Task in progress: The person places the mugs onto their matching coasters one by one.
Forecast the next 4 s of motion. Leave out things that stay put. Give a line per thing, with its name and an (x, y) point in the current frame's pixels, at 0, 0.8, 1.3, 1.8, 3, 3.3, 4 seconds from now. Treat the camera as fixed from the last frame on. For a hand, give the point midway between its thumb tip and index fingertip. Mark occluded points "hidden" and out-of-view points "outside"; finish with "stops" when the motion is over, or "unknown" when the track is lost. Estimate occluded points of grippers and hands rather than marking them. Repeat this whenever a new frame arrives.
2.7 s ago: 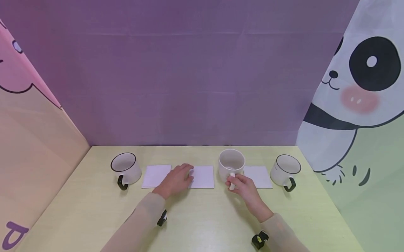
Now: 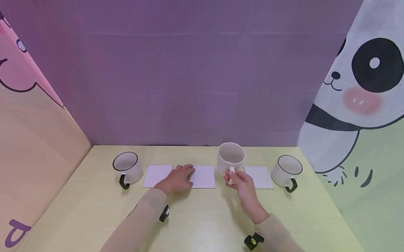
all-white mug: (230, 160) (219, 161) (212, 162) (207, 163) (203, 164) stops
right hand: (221, 171) (211, 171) (203, 171) (198, 172) (193, 175) (192, 176) (204, 178)

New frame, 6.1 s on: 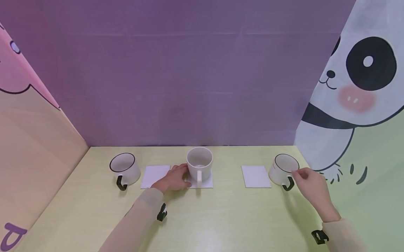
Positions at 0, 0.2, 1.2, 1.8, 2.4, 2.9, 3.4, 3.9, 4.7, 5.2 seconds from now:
left hand: (187, 174) (187, 174) (187, 174) (183, 173) (177, 162) (185, 158) (198, 160) (217, 159) (237, 160) (240, 163)
right hand: (286, 171) (285, 174) (278, 178) stops

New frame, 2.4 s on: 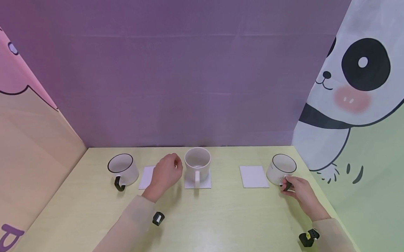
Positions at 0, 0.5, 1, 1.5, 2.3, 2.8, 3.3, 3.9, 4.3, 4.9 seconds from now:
left hand: (175, 163) (183, 159) (195, 161) (215, 159) (235, 160) (238, 163) (239, 166) (237, 177) stops

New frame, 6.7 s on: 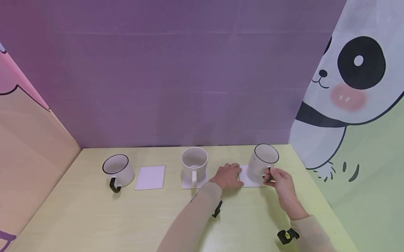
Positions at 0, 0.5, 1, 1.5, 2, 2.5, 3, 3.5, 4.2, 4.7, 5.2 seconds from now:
white mug with black rim and handle: (263, 160) (258, 162) (256, 166) stops
left hand: (236, 175) (236, 175) (236, 175) (235, 174) (235, 174) (233, 174) (230, 179) (221, 186) (196, 176) (163, 164) (131, 164)
right hand: (260, 169) (255, 170) (253, 174) stops

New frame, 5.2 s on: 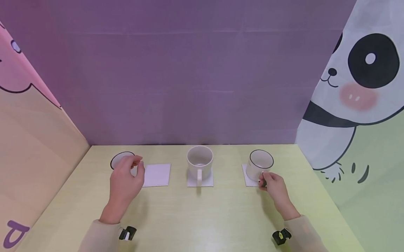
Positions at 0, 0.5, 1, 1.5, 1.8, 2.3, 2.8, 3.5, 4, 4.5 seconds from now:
left hand: (138, 161) (121, 169) (117, 174) stops
right hand: (255, 173) (255, 174) (255, 174) (255, 174) (255, 173) (260, 172) (246, 165) (211, 165) (194, 164) (177, 166)

